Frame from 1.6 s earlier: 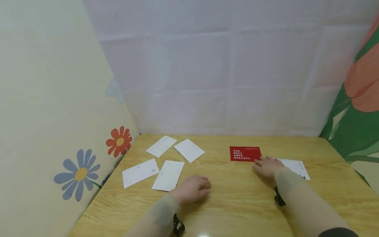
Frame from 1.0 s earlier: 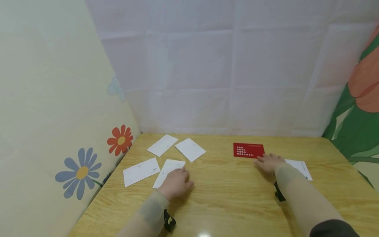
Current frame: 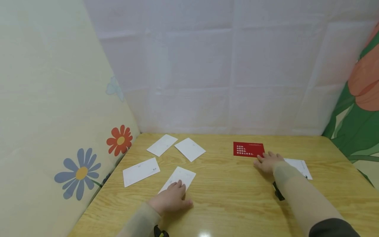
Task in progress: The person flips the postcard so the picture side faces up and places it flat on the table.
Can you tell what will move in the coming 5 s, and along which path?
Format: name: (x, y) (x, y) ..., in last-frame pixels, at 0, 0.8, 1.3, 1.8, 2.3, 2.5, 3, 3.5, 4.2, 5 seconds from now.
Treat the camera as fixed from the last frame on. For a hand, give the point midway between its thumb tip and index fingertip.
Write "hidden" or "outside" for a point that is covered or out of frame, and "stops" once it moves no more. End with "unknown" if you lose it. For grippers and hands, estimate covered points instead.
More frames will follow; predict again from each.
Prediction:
blue-bordered postcard with white back: (178, 182) (197, 181) (206, 181) (216, 183) (222, 190) (225, 192) (228, 198) stops
left hand: (177, 194) (193, 194) (198, 186) (203, 189) (207, 195) (210, 198) (212, 203) (207, 199) (200, 190) (200, 190)
right hand: (243, 159) (241, 158) (236, 157) (228, 162) (224, 174) (223, 179) (226, 187) stops

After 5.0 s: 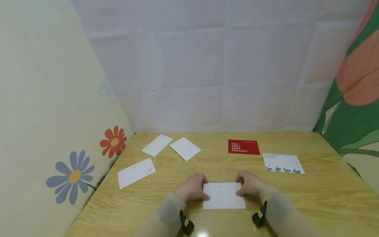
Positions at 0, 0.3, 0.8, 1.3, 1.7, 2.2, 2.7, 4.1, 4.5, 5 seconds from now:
blue-bordered postcard with white back: (224, 196) (224, 195) (224, 195) (224, 195) (224, 194) (223, 188) (222, 181) (220, 180) (221, 181) (220, 184)
left hand: (196, 189) (196, 189) (197, 189) (197, 185) (197, 182) (196, 177) (194, 171) (192, 178) (192, 183) (193, 190)
right hand: (223, 186) (223, 186) (222, 185) (223, 185) (223, 181) (223, 175) (223, 169) (224, 179) (224, 184) (224, 190)

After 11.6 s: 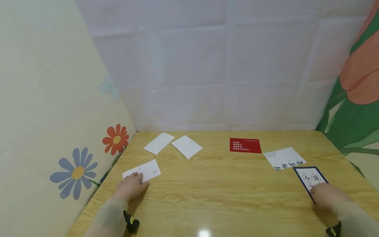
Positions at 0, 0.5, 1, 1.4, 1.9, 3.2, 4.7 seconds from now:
red postcard with large text and white back: (142, 172) (150, 180) (167, 182) (184, 182) (202, 183) (224, 189) (225, 190)
left hand: (135, 178) (142, 187) (157, 188) (174, 188) (192, 189) (213, 195) (199, 184)

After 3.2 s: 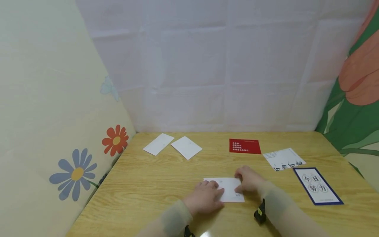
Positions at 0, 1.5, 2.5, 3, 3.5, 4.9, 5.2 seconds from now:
red postcard with large text and white back: (224, 190) (225, 191) (225, 191) (225, 191) (224, 189) (222, 178) (223, 175)
left hand: (212, 195) (199, 185) (199, 185) (198, 182) (197, 178) (195, 167) (194, 167)
right hand: (221, 182) (223, 185) (223, 185) (223, 182) (224, 179) (224, 167) (224, 166)

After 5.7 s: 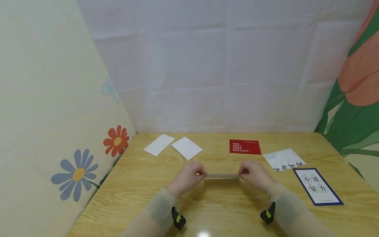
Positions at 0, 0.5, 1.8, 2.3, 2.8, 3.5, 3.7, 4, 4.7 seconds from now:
red postcard with large text and white back: (223, 176) (222, 179) (223, 187) (223, 187) (223, 187) (223, 187) (223, 187) (223, 185) (219, 174)
white postcard: (187, 148) (187, 148) (187, 148) (187, 148) (187, 148) (187, 148) (187, 148) (182, 153) (170, 167)
left hand: (193, 175) (194, 181) (195, 196) (196, 197) (188, 164) (182, 160) (181, 162) (179, 166) (170, 182)
right hand: (227, 174) (227, 181) (227, 197) (217, 199) (217, 199) (216, 199) (217, 199) (216, 198) (212, 185)

